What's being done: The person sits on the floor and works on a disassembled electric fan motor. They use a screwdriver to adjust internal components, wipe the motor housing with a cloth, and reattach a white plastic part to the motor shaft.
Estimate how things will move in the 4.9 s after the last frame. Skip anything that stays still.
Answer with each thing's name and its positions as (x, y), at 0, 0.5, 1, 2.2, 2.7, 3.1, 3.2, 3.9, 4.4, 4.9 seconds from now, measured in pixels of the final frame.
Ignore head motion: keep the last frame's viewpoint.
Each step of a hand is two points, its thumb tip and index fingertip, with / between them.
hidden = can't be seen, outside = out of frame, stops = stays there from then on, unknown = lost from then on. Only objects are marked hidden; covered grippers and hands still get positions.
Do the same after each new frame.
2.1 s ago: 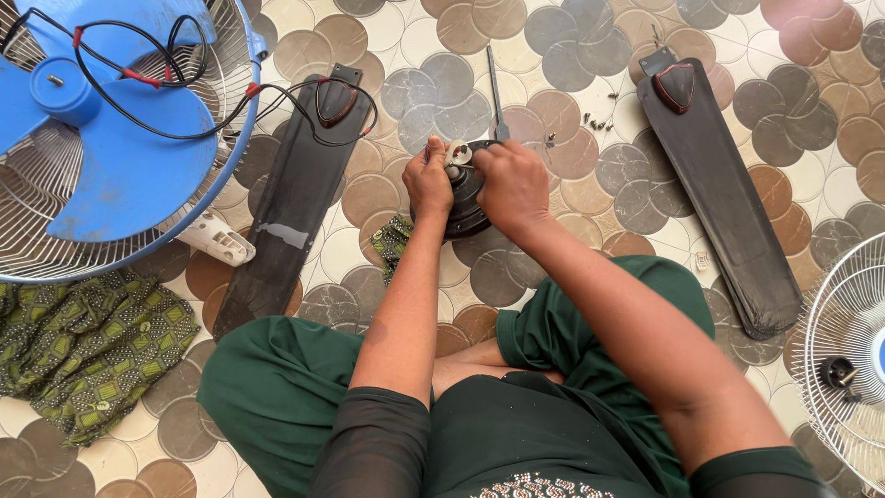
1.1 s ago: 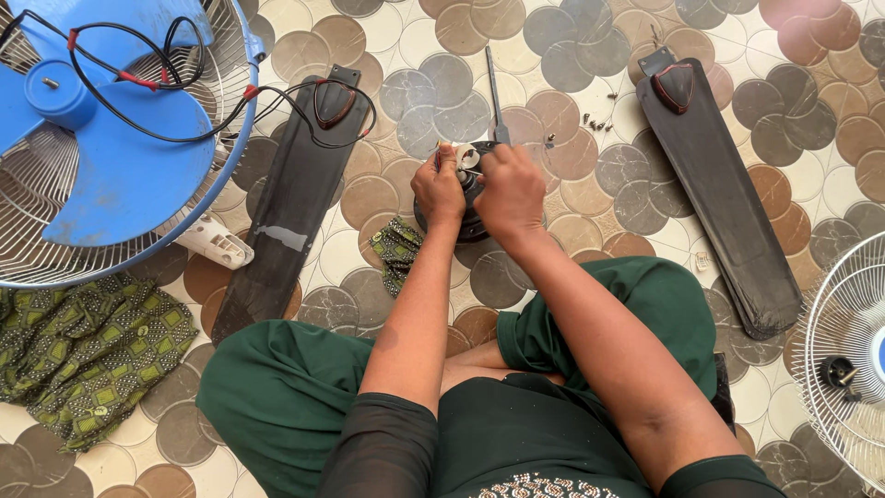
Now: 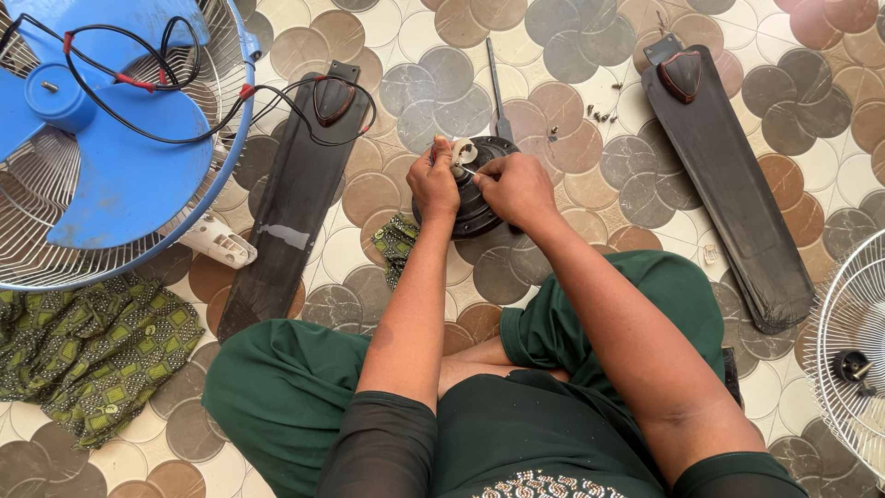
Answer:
thin metal screwdriver shaft: (473, 172) (474, 169) hidden hidden hidden (472, 173) (472, 173) (467, 174) (503, 191) (539, 208)

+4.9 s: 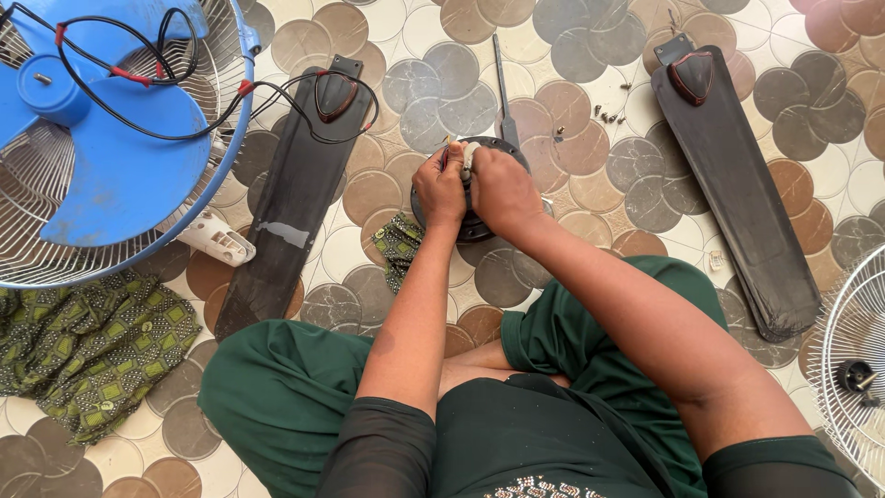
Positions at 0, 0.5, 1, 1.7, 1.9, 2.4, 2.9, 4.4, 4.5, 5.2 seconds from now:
black round fan motor: (470, 190) (470, 190) (472, 187) (471, 174) (472, 172) (473, 170) (474, 168) (481, 170) (480, 170) (484, 178)
thin metal screwdriver shaft: (546, 205) (521, 202) (499, 200) (534, 127) (528, 132) (503, 140) (488, 131) (488, 158) (487, 162) (496, 165)
white plastic shaft fitting: (470, 154) (474, 153) (476, 156) (458, 140) (458, 136) (459, 133) (460, 131) (479, 139) (486, 143) (488, 147)
left hand: (457, 139)/(463, 144) (458, 140)/(461, 146) (461, 143)/(466, 149) (436, 112)/(450, 135) (437, 110)/(449, 134) (439, 105)/(452, 131) (440, 104)/(458, 128) (466, 124)/(468, 134) (475, 127)/(470, 139) (480, 139)/(471, 137)
right hand: (478, 175)/(480, 168) (475, 182)/(479, 177) (478, 175)/(473, 177) (544, 121)/(534, 118) (541, 121)/(537, 128) (508, 141)/(506, 131) (506, 137)/(501, 128) (498, 164)/(503, 169) (493, 162)/(499, 172) (504, 165)/(501, 161)

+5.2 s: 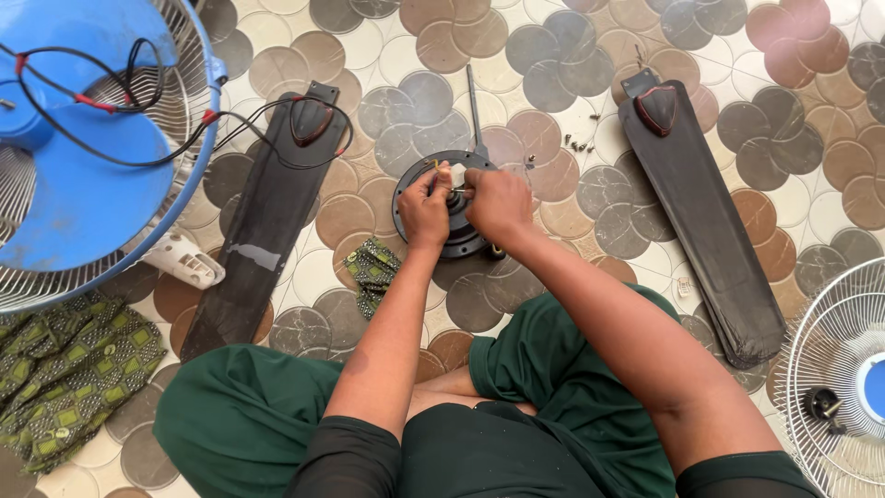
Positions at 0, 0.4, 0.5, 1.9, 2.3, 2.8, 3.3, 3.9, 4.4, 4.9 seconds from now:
thin metal screwdriver shaft: (466, 192) (503, 187) (473, 189) (461, 183) stops
right hand: (474, 192)/(471, 188) (474, 190)/(470, 190) (469, 190)/(467, 189) (460, 192)/(464, 192) (457, 189)/(459, 186) (463, 191)/(460, 190) (462, 197)/(459, 182) (457, 194)/(465, 191) (467, 193)/(453, 183) (462, 200)/(464, 196)

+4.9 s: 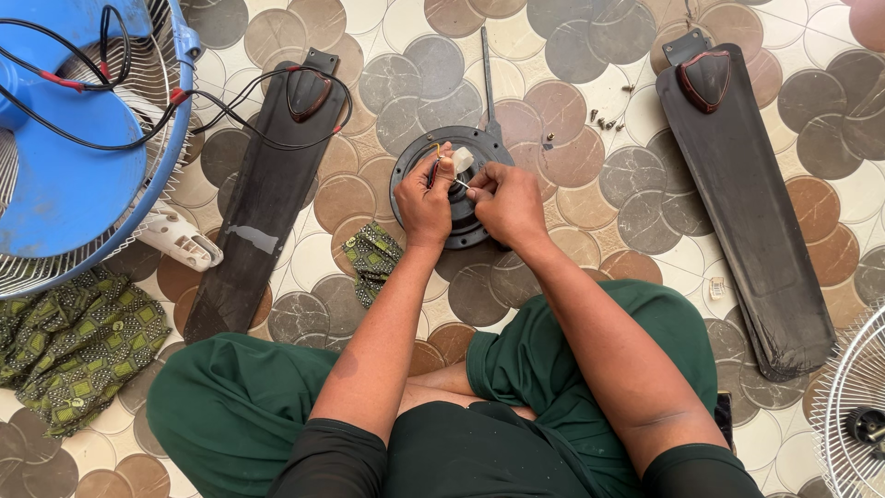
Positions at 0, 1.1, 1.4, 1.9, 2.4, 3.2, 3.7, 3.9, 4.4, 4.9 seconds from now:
thin metal screwdriver shaft: (466, 185) (560, 216) stops
white plastic shaft fitting: (462, 159) (461, 164) (462, 164) (464, 165) (463, 165) (467, 167) (467, 167) (468, 167) (468, 172) (468, 179)
left hand: (452, 154)/(448, 145) (451, 164)/(449, 151) (454, 165)/(451, 152) (457, 166)/(452, 152) (459, 168)/(453, 154) (460, 169)/(454, 157) (462, 169)/(456, 156) (462, 168)/(456, 156) (472, 181)/(461, 160) (458, 200)/(445, 172)
right hand: (473, 192)/(475, 187) (459, 187)/(466, 186) (457, 193)/(468, 185) (458, 198)/(472, 187) (459, 197)/(471, 188) (457, 195)/(471, 191) (456, 192)/(468, 196) (463, 194)/(475, 197) (580, 166)/(592, 159) (476, 184)/(472, 165)

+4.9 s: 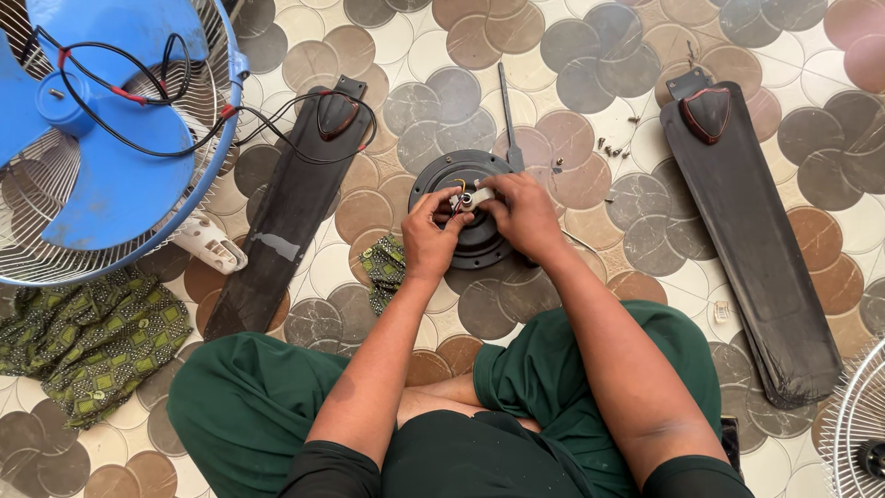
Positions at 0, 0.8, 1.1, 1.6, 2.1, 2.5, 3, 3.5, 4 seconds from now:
black round fan motor: (467, 209) (476, 221) (479, 217) (472, 202) (448, 222) (440, 222) (441, 209) (449, 209) (453, 207)
white plastic shaft fitting: (480, 198) (602, 190) (595, 212) (586, 240) stops
small green patterned cloth: (384, 268) (384, 268) (384, 268) (386, 266) (509, 244) (406, 179) (452, 171) (452, 178) (441, 186)
left hand: (470, 216)/(460, 190) (508, 160)/(490, 127) (497, 220)/(464, 169) (469, 176)/(465, 167) (446, 220)/(449, 203) (445, 263)/(404, 188) (448, 256)/(398, 197) (471, 258)/(416, 190) (474, 258)/(421, 183)
right hand: (487, 202)/(484, 184) (617, 172)/(613, 162) (633, 221)/(627, 215) (422, 299)/(416, 279) (531, 225)/(514, 229) (458, 211)/(413, 187) (483, 211)/(457, 177) (490, 222)/(459, 195) (473, 201)/(461, 180)

